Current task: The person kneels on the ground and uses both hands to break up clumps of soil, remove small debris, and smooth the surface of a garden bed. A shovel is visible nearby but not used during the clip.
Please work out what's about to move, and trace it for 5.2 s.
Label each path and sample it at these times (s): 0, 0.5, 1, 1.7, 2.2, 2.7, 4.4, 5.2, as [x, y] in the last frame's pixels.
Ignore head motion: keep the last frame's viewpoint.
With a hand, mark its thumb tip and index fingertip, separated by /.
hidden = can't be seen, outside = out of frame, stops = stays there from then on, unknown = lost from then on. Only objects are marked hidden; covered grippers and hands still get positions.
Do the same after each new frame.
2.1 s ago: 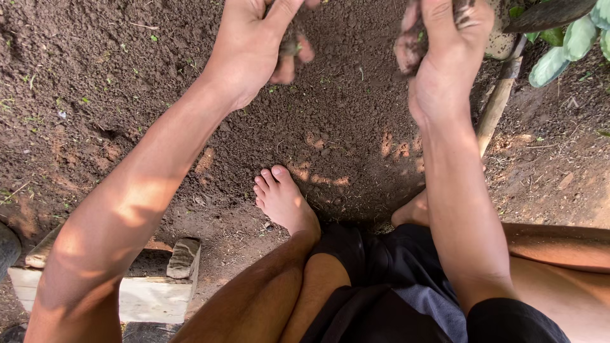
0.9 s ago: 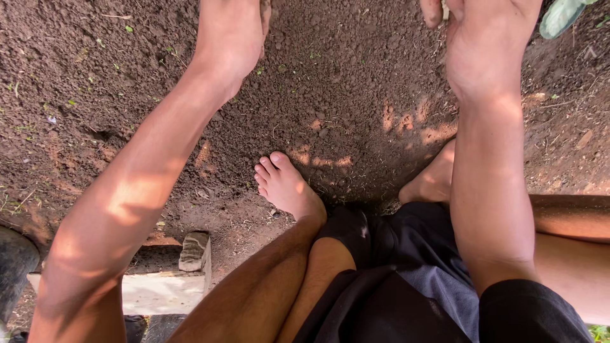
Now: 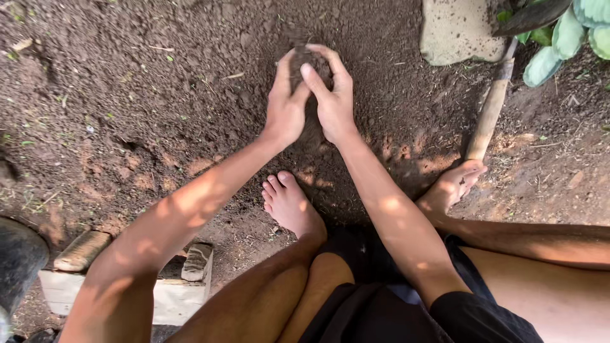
loose brown soil: [310, 67] [396, 29] [322, 120] [378, 58] [415, 55] [288, 103] [342, 84] [280, 41]
left hand: [307, 79]/[299, 51] [305, 14]/[315, 18] [307, 152]/[273, 112] [262, 31]/[275, 33] [279, 18]/[294, 52] [269, 120]/[231, 88] unknown
right hand: [307, 66]/[309, 45] [391, 14]/[385, 15] [345, 149]/[373, 120] [395, 19]/[382, 29] [425, 10]/[417, 39] [303, 103]/[330, 65] [356, 67]/[345, 57] [266, 20]/outside

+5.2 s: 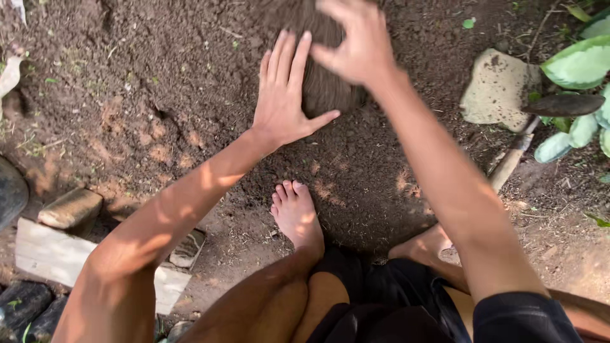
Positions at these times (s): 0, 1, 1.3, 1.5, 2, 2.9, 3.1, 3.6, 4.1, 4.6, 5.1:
loose brown soil: [324, 76] [418, 107] [399, 133] [390, 134] [407, 142] [403, 133] [424, 129] [418, 135] [341, 77] [381, 114] [373, 126]
left hand: [336, 112]/[307, 44] [348, 90]/[361, 46] [336, 81]/[330, 73] [341, 74]/[326, 80] [353, 63]/[353, 86] [357, 76]/[359, 78] [359, 92]/[363, 86] [366, 88]/[357, 94] [348, 71]/[357, 67] [363, 89]/[363, 83] [373, 143]/[393, 116]
right hand: [314, 53]/[323, 22] [426, 97]/[414, 92] [416, 121]/[406, 99] [392, 137]/[399, 109] [431, 123]/[409, 143] [405, 134]/[406, 120] [415, 128]/[414, 119] [417, 122]/[400, 146] [370, 83]/[389, 55] [400, 112]/[383, 103] [390, 124]/[370, 122]

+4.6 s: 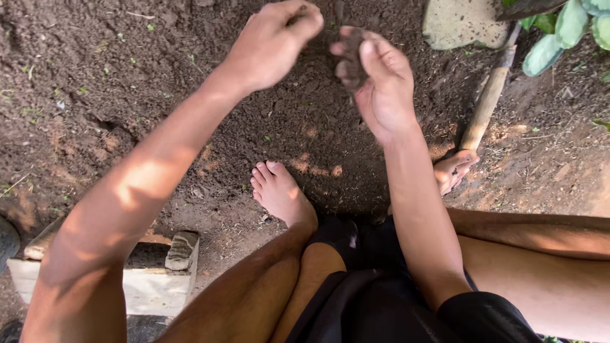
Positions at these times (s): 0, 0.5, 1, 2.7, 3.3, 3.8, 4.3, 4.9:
loose brown soil: [353, 59] [346, 74] [349, 78] [278, 23] [278, 23] [278, 23] outside [287, 28]
left hand: [319, 22]/[320, 16] [341, 84]/[358, 49] [335, 80]/[348, 51] [336, 70]/[348, 80] [89, 58]/[101, 78] unknown
right hand: [366, 44]/[346, 37] [356, 59]/[334, 61] [354, 64]/[342, 71] [333, 78]/[337, 47] [334, 83]/[335, 45] outside outside outside

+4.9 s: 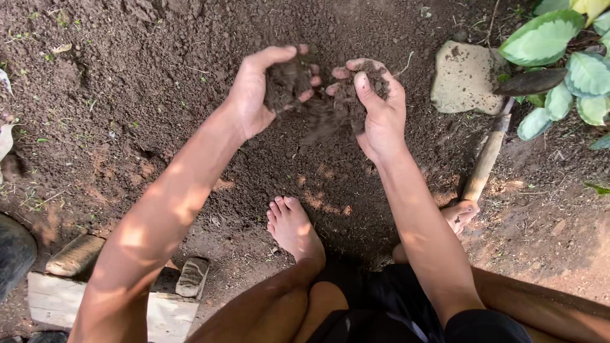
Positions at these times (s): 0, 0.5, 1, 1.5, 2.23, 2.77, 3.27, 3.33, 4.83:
loose brown soil: [319, 91] [355, 91] [300, 83] [297, 75] [292, 42] [292, 42] [292, 42] [292, 42] [409, 101]
left hand: [290, 49]/[307, 52] [316, 65]/[319, 74] [313, 73]/[314, 82] [315, 74]/[309, 83] [318, 82]/[319, 78] [241, 80]/[241, 64] unknown
right hand: [363, 73]/[353, 68] [366, 79]/[354, 74] [356, 94]/[359, 73] [335, 51]/[332, 36] [314, 92]/[319, 75] [279, 127]/[285, 78] [395, 89]/[405, 64] [409, 88]/[422, 68] [323, 157]/[341, 130]

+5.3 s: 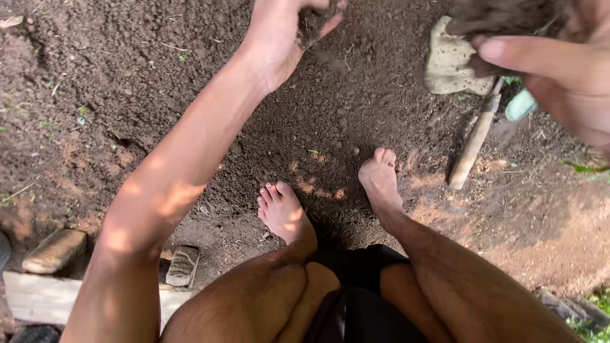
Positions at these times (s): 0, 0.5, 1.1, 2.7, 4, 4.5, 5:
loose brown soil: [510, 24] [387, 46] [267, 57] [303, 31] stops
left hand: outside/[330, 3] outside/[321, 19] [301, 45]/[300, 37] [316, 51]/[304, 67] [295, 57]/[317, 63] [165, 11]/[190, 41] unknown
right hand: [464, 52]/[471, 15] [381, 19]/[375, 50] outside unknown

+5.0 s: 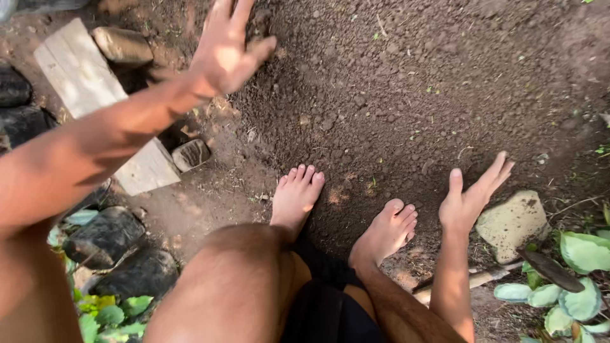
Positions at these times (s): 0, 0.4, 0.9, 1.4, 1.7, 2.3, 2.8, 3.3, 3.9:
loose brown soil: [400, 91] [298, 100] [429, 120] [495, 167] [510, 175] [405, 80] [415, 113] [510, 170] [425, 119]
right hand: [451, 166]/[500, 153] [434, 152]/[493, 125] [488, 161]/[477, 133] [585, 188]/outside [591, 189]/[593, 190] [473, 162]/[505, 130] [426, 141]/[462, 108] [518, 163]/[508, 161] [430, 142]/[466, 108]

